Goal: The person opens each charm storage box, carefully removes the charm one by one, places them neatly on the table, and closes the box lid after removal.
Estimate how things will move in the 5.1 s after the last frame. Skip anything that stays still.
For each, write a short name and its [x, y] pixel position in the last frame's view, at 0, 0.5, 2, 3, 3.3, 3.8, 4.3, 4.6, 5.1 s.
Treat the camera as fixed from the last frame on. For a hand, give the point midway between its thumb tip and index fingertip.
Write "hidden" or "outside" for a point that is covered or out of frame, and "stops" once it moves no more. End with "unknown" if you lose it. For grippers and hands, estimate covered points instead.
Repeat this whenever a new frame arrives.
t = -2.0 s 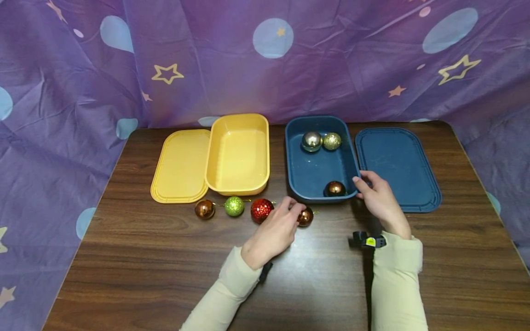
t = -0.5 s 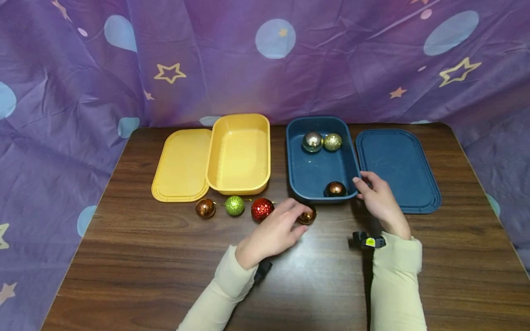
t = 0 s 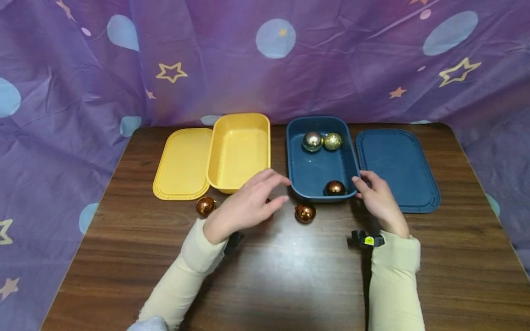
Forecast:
shiny silver ball ornament: [312, 142] [312, 142] [317, 141] [317, 150] [317, 151] [322, 151] [333, 135] [335, 129] [330, 138]
left hand: [296, 190] [302, 122] [325, 139] [326, 151] [324, 153] [331, 149] [337, 135] [338, 130] [333, 141]

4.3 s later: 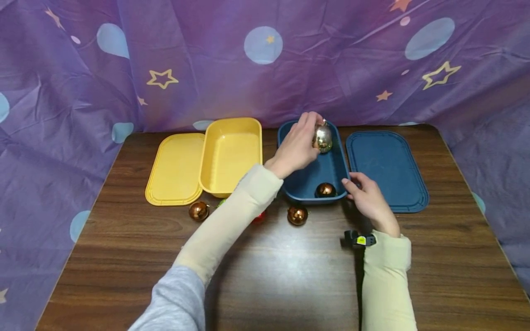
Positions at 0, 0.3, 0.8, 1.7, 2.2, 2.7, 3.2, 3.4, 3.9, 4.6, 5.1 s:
shiny silver ball ornament: [322, 137] [322, 131] [317, 141] [262, 191] [229, 226] [224, 243] stops
left hand: [326, 137] [326, 133] [320, 143] [269, 197] [239, 229] [232, 245] [238, 244] [237, 241] stops

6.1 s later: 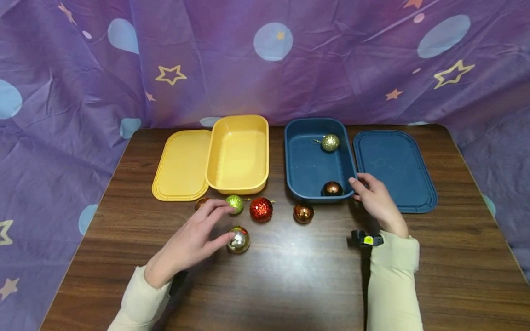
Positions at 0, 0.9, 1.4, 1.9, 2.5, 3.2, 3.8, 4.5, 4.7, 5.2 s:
gold glitter ball ornament: [330, 143] [330, 143] [330, 143] [330, 143] [333, 142] [334, 146] [333, 155] [333, 150] [335, 148] [336, 136]
left hand: [244, 222] [293, 155] [332, 134] [341, 124] [339, 131] [343, 145] [339, 157] [340, 151] [343, 148] [345, 138]

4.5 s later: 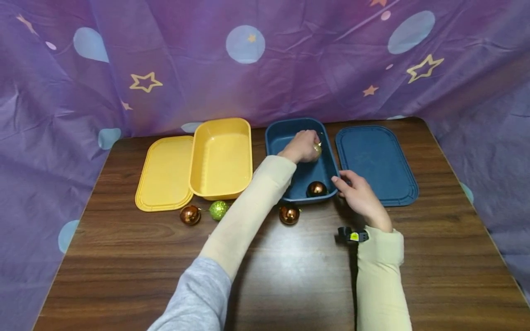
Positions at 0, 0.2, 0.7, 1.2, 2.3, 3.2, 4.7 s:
gold glitter ball ornament: [316, 149] [317, 147] [317, 135] [312, 127] [275, 165] [263, 210] [267, 248]
left hand: [322, 150] [324, 146] [325, 137] [323, 127] [287, 164] [274, 210] [278, 243]

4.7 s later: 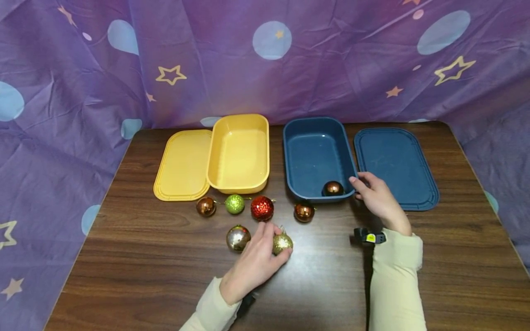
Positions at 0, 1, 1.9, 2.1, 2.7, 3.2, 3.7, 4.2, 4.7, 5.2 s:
left hand: [293, 240] [291, 239] [286, 238] [286, 237] [281, 226] [300, 190] [347, 172] [343, 178] [343, 187] [343, 190]

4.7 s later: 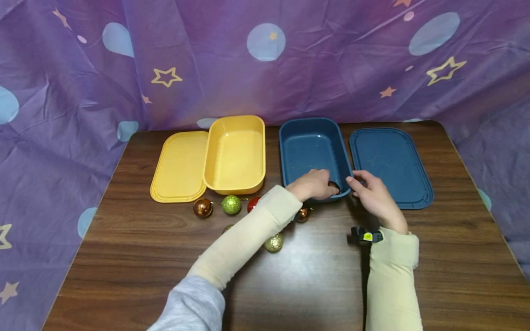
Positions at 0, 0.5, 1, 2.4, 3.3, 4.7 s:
shiny copper ball ornament: [331, 188] [331, 188] [327, 178] [325, 163] [323, 183] [318, 249]
left hand: [338, 187] [339, 190] [335, 176] [334, 164] [331, 184] [329, 250]

